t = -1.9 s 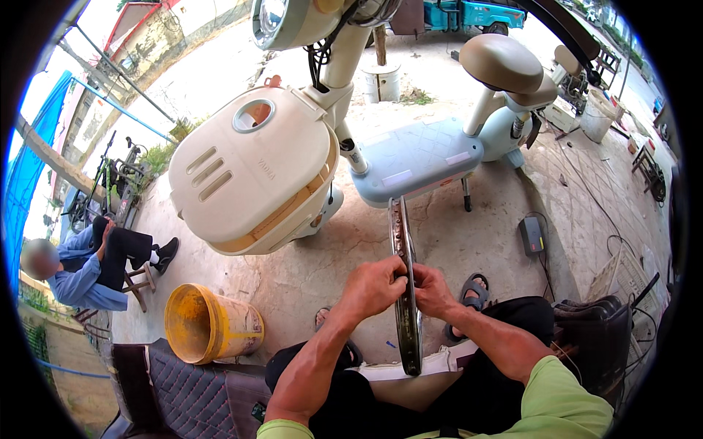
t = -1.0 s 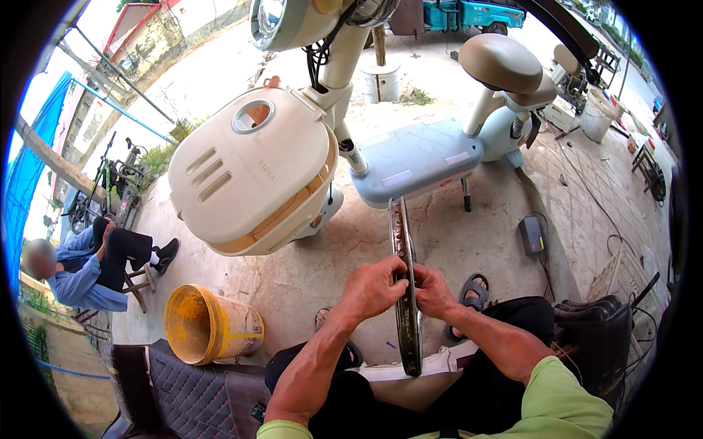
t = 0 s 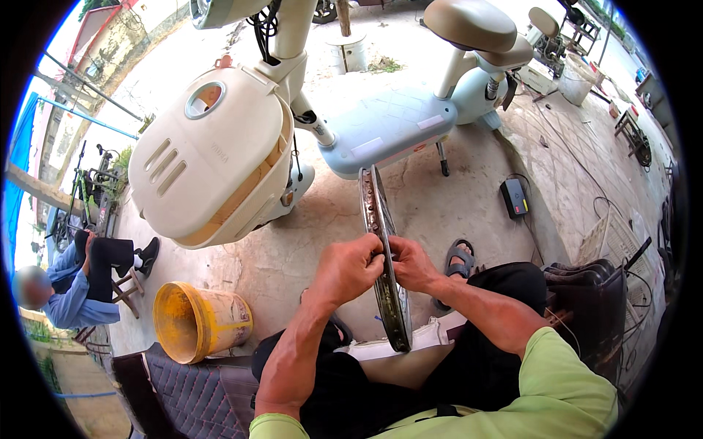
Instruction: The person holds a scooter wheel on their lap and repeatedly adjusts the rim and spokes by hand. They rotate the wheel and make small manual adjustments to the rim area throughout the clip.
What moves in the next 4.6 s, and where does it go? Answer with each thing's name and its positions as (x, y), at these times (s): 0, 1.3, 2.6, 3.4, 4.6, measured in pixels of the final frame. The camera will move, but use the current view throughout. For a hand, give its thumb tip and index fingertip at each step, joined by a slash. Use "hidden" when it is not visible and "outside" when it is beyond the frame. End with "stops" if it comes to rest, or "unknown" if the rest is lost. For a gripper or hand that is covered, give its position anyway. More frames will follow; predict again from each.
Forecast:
left hand: (382, 256)/(377, 250) (365, 224)/(358, 240) (365, 228)/(358, 242) (361, 225)/(360, 246) (360, 225)/(362, 247)
right hand: (375, 261)/(370, 251) (376, 233)/(377, 226) (377, 237)/(377, 231) (375, 237)/(367, 236) (375, 234)/(366, 235)

